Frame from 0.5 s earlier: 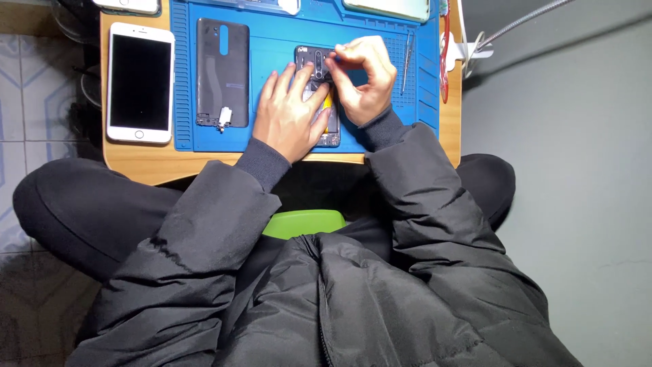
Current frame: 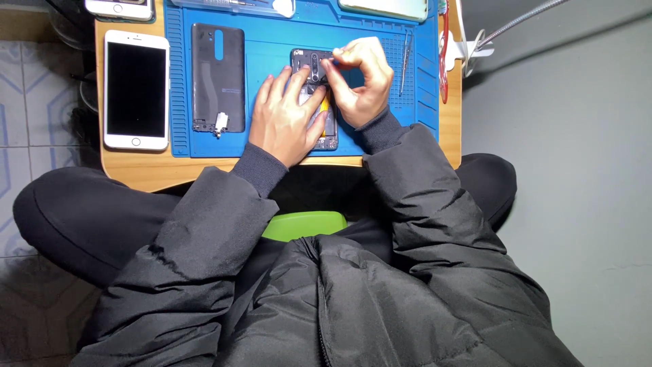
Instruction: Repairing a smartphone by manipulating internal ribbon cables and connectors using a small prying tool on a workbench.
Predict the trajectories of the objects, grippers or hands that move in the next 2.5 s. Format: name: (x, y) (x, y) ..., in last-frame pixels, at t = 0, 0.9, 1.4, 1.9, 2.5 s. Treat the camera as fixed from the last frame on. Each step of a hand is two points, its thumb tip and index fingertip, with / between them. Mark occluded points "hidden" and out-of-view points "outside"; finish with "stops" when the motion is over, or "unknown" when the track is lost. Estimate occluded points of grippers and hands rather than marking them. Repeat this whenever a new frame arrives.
left hand: (323, 110)/(323, 89) (324, 111)/(323, 89) (323, 103)/(316, 79) (332, 67)/(331, 68) (330, 63)/(329, 67)
right hand: (327, 59)/(336, 61) (326, 60)/(335, 60) (326, 58)/(340, 65) (331, 52)/(339, 61) (333, 55)/(327, 42)

